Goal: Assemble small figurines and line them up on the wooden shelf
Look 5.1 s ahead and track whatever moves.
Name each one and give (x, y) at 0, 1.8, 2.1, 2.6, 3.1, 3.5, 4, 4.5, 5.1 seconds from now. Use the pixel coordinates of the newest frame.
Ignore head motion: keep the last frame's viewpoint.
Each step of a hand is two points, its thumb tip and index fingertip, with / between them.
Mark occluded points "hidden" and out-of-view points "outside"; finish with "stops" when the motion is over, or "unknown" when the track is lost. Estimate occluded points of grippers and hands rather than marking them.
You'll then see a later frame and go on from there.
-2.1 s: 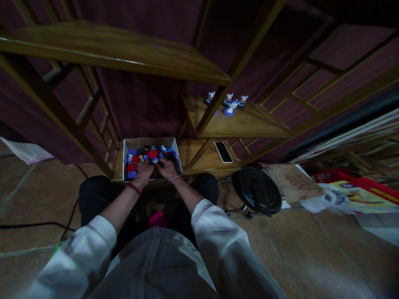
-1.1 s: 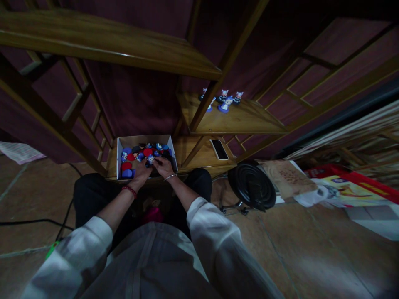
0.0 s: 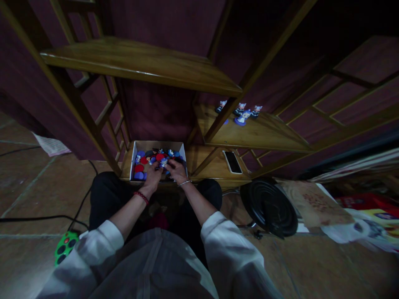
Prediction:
purple and white figurine on purple base: (164, 164) (168, 164) (169, 163) (171, 165) (179, 168) (190, 167) (208, 171) (226, 173) (252, 162)
right hand: (165, 165)/(163, 162) (167, 168)/(165, 164) (169, 168)/(167, 164) (172, 168)/(170, 165) (180, 170)/(178, 167) (190, 170)/(189, 169) (209, 174)/(206, 172) (228, 175)/(224, 172) (255, 168)/(250, 162)

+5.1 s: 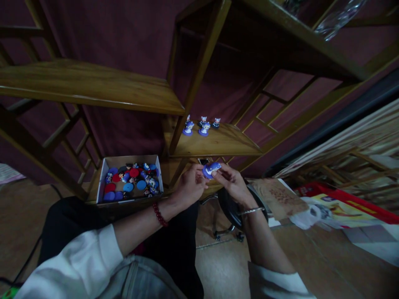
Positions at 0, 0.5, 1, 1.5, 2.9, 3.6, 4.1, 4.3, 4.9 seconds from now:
purple and white figurine on purple base: (211, 169) (219, 157) (220, 146) (220, 142) (224, 137) (225, 133) (222, 131) (220, 130) (219, 129)
left hand: (204, 179)/(206, 169) (212, 166)/(216, 158) (217, 158)/(219, 147) (217, 154)/(219, 144) (222, 150)/(228, 147) (228, 148)/(229, 146) (229, 147)/(224, 141) stops
right hand: (211, 174)/(209, 169) (221, 161)/(217, 158) (221, 149)/(218, 147) (219, 145)/(218, 144) (222, 142)/(220, 141) (222, 137)/(221, 137) (220, 134)/(220, 134) (219, 133)/(219, 133) (218, 133)/(216, 133)

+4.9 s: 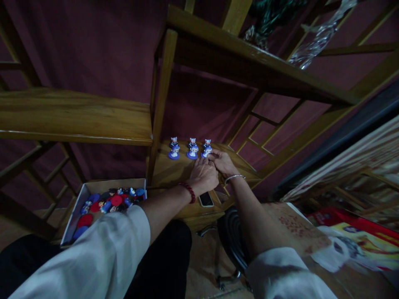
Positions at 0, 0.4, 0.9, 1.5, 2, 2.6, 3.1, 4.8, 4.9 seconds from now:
left hand: (217, 172)/(212, 166) (218, 172)/(212, 165) (218, 172)/(212, 164) (218, 173)/(212, 166) (218, 174)/(211, 163) (214, 172)/(214, 167) (202, 188)/(215, 182) unknown
right hand: (206, 156)/(205, 155) (206, 156)/(206, 154) (206, 156)/(207, 154) (207, 156)/(207, 155) (207, 155)/(207, 154) (207, 155)/(207, 153) (213, 156)/(214, 156) (110, 224)/(109, 224) (106, 227)/(105, 228)

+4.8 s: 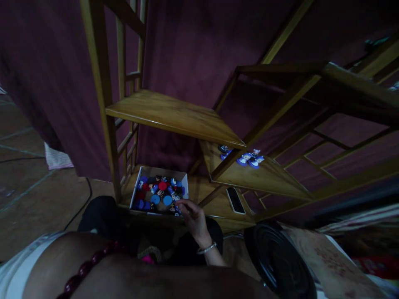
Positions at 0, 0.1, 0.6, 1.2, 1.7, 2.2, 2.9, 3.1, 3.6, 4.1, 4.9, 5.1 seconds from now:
right hand: (180, 204)/(176, 205) (178, 206)/(174, 206) (169, 204)/(165, 204) (174, 201)/(170, 196) (175, 202)/(171, 198) (165, 199)/(165, 191) (167, 200)/(166, 192) (166, 200)/(165, 193) (166, 200)/(165, 193) (165, 197)/(163, 190) (158, 194)/(154, 187) (157, 193)/(154, 188)

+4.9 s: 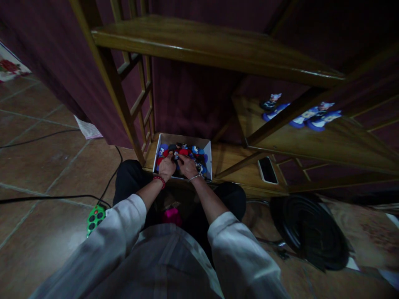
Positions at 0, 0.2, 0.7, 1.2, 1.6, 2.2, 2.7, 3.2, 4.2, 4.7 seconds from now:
small white-headed figurine with dark body: (176, 156) (177, 156) (179, 155) (184, 160) stops
left hand: (172, 161)/(174, 156) (172, 161)/(174, 156) (172, 161)/(176, 157) (175, 165)/(182, 161) (176, 165)/(183, 162) (178, 166)/(183, 163) (173, 166)/(176, 162) (170, 164)/(167, 158) (165, 162)/(169, 158) (165, 159)/(167, 158)
right hand: (179, 161)/(175, 154) (178, 160)/(175, 155) (181, 159)/(180, 158) (186, 163)/(186, 157) stops

